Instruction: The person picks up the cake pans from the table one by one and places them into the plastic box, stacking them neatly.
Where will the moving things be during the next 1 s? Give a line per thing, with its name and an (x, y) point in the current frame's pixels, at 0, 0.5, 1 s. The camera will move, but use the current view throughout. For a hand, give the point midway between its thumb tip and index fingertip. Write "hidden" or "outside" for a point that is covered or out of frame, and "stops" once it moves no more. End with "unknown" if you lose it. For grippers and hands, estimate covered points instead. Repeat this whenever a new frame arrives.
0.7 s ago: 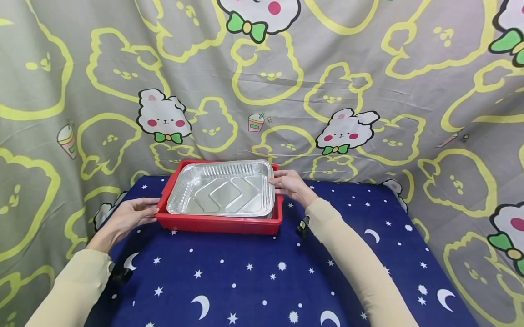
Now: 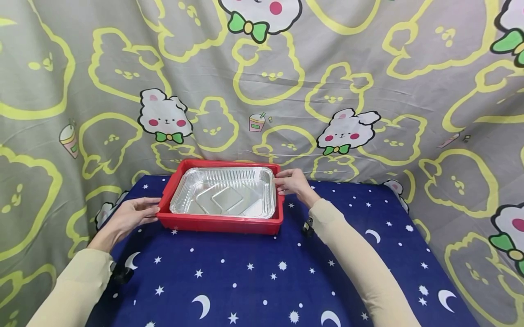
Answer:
right hand: (275, 179) (284, 180) (297, 185)

